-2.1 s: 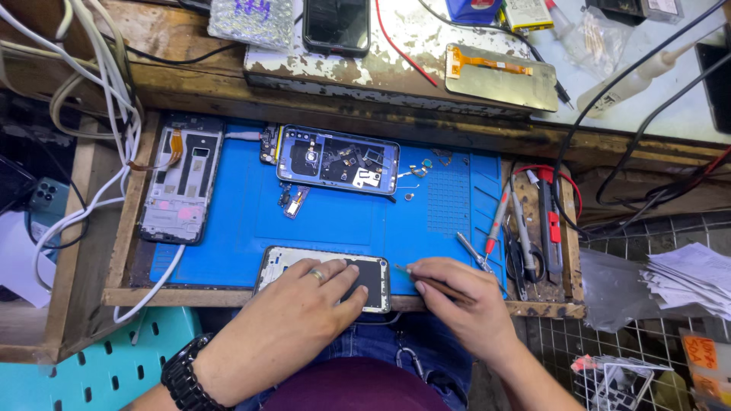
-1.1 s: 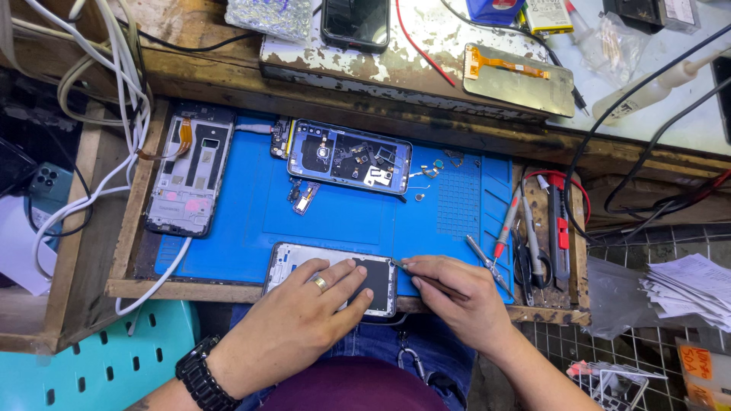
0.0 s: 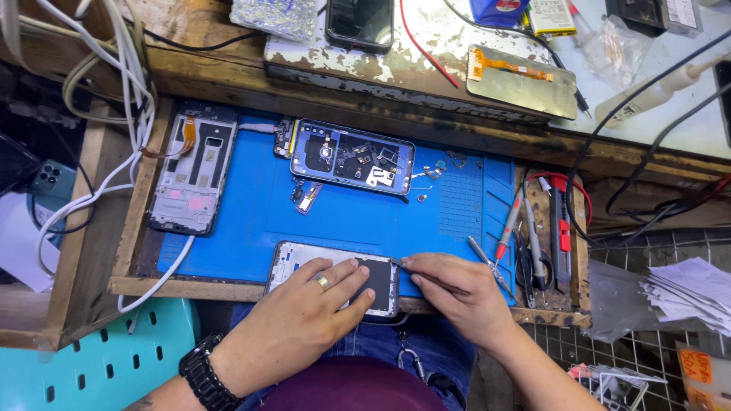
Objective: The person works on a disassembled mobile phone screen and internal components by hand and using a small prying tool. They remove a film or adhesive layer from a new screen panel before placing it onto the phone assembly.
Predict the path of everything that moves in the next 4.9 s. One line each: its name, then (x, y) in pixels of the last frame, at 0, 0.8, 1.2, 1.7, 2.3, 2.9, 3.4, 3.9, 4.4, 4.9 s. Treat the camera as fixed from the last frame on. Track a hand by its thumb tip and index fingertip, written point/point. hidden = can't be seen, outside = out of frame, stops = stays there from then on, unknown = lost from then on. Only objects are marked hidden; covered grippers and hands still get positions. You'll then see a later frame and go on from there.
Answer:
brown-handled prying blade: (439, 283) (436, 281) (433, 280) (434, 280) (425, 280) (426, 279) (412, 277) (429, 280) (409, 278) (404, 274)
right hand: (417, 277)/(408, 262) (411, 274)/(404, 261) (409, 276)/(401, 262) (416, 278)/(408, 264) (412, 284)/(403, 269) (406, 278)/(397, 264) (397, 280)/(387, 268) (410, 278)/(402, 266) (397, 281)/(390, 269) (392, 275)/(383, 265)

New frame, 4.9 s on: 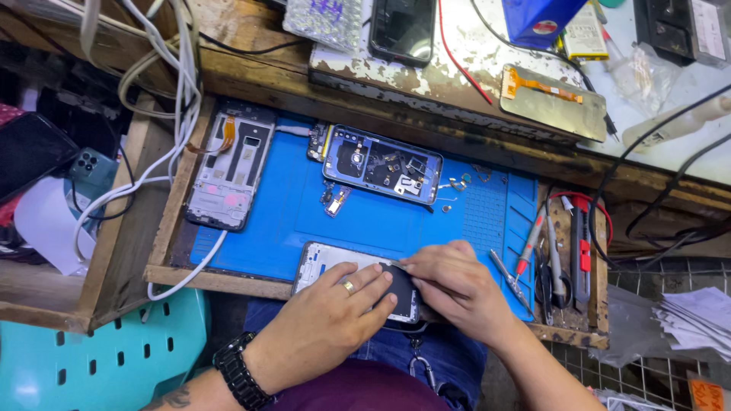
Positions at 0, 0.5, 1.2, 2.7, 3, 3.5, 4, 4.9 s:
silver phone frame with black patch: (358, 283) (358, 287) (357, 284) (390, 329) (386, 321) stops
brown-handled prying blade: (431, 283) (412, 275) (365, 259) (465, 351) (468, 324) (428, 307) (428, 306) (453, 280)
left hand: (371, 326)/(388, 295) (370, 322)/(386, 292) (368, 319)/(382, 294) (370, 344)/(387, 321) (359, 330)/(390, 304) (364, 322)/(387, 300) stops
right hand: (418, 283)/(410, 272) (395, 278)/(386, 265) (350, 262)/(340, 252) (437, 355)/(425, 323) (448, 313)/(446, 291) (417, 295)/(419, 271) (415, 291)/(419, 271) (434, 279)/(424, 262)

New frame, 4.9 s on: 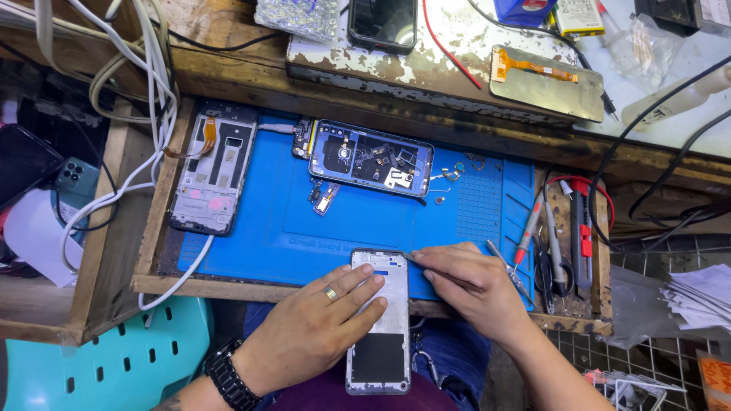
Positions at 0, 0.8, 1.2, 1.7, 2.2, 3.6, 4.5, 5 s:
brown-handled prying blade: (450, 276) (435, 272) (429, 270) (434, 271) (427, 267) (401, 262) (445, 263) (448, 263)
right hand: (430, 276)/(420, 259) (421, 275)/(410, 261) (418, 278)/(404, 262) (415, 277)/(402, 259) (406, 271)/(392, 254) (385, 270)/(373, 254) (424, 267)/(416, 255) (427, 267)/(420, 257)

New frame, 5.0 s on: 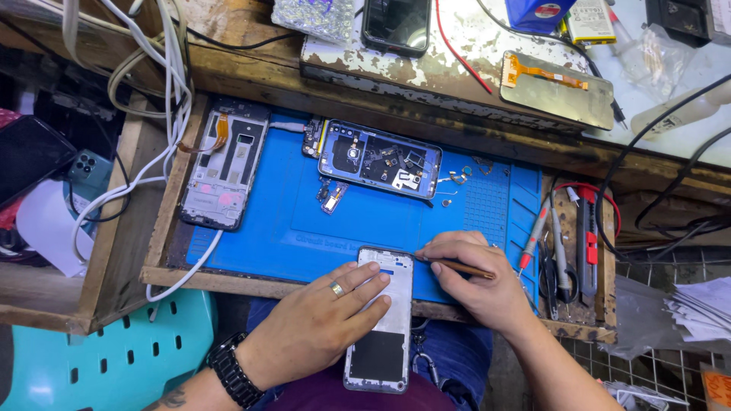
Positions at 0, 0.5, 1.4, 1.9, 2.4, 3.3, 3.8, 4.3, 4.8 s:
silver phone frame with black patch: (380, 320) (380, 321) (379, 320) (379, 321) (378, 323) (381, 320) (379, 320) (378, 330) (415, 279)
brown-handled prying blade: (455, 265) (451, 261) (445, 257) (442, 256) (415, 255) (407, 254) (404, 255) (445, 265) (485, 299)
left hand: (358, 326)/(384, 298) (361, 325)/(383, 298) (361, 326)/(384, 298) (359, 329)/(381, 298) (361, 328)/(381, 300) (363, 327)/(382, 298) (362, 326)/(382, 296) (362, 336)/(389, 295) (338, 304)/(349, 217)
right hand: (434, 269)/(427, 258) (430, 266)/(424, 258) (426, 263)/(419, 255) (418, 261)/(408, 251) (399, 263)/(392, 254) (385, 261)/(376, 252) (385, 264)/(376, 253) (430, 284)/(415, 262) (463, 309)/(466, 297)

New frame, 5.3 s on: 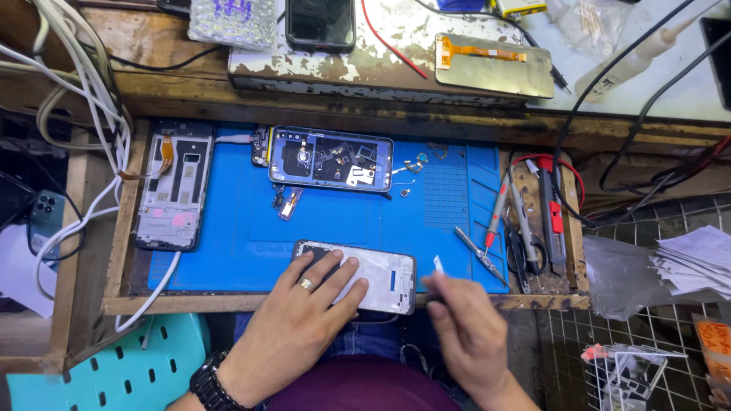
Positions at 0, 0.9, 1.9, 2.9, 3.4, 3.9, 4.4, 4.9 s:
brown-handled prying blade: (441, 276) (434, 315) (438, 271) (407, 266) (290, 260) (258, 254) (271, 237) (278, 241)
left hand: (341, 316)/(361, 281) (348, 316)/(368, 285) (351, 316)/(366, 286) (353, 316)/(364, 285) (343, 315)/(353, 288) (342, 314)/(352, 284) (345, 314)/(348, 283) (324, 312)/(289, 242)
right hand: (431, 302)/(435, 275) (422, 297)/(427, 283) (430, 274)/(420, 261) (410, 272)/(401, 261) (333, 265)/(325, 257) (319, 260)/(308, 250) (328, 237)/(318, 225) (331, 250)/(318, 235)

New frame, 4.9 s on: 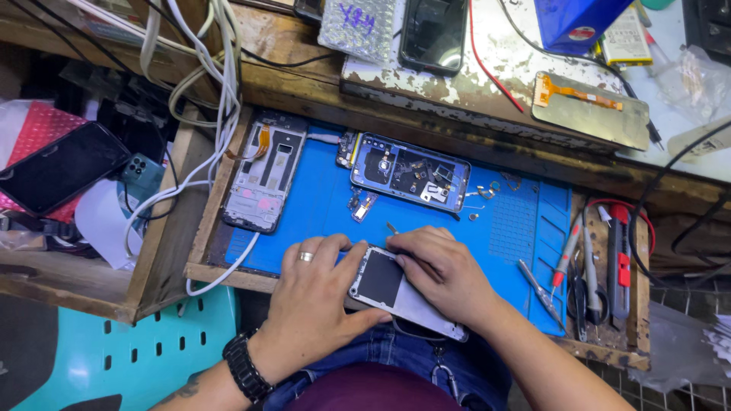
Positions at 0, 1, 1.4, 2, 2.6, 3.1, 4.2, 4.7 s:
silver phone frame with black patch: (409, 293) (414, 291) (426, 262) (426, 270) (402, 272) (416, 264) stops
brown-handled prying blade: (407, 245) (548, 319) (548, 319) (523, 255) (545, 282) (548, 283) (536, 296) (536, 296)
left hand: (385, 318)/(364, 245) (384, 321)/(369, 244) (394, 287)/(380, 212) (390, 284)/(398, 234) (362, 299)/(354, 226) (375, 288)/(369, 212) (362, 289)/(355, 218) (362, 290)/(357, 218)
right hand: (400, 261)/(391, 244) (461, 353)/(487, 275) (468, 301)/(496, 241) (472, 276)/(471, 260) (508, 307)/(518, 280) (523, 299)/(540, 280) (466, 304)/(481, 288) (464, 306)/(477, 288)

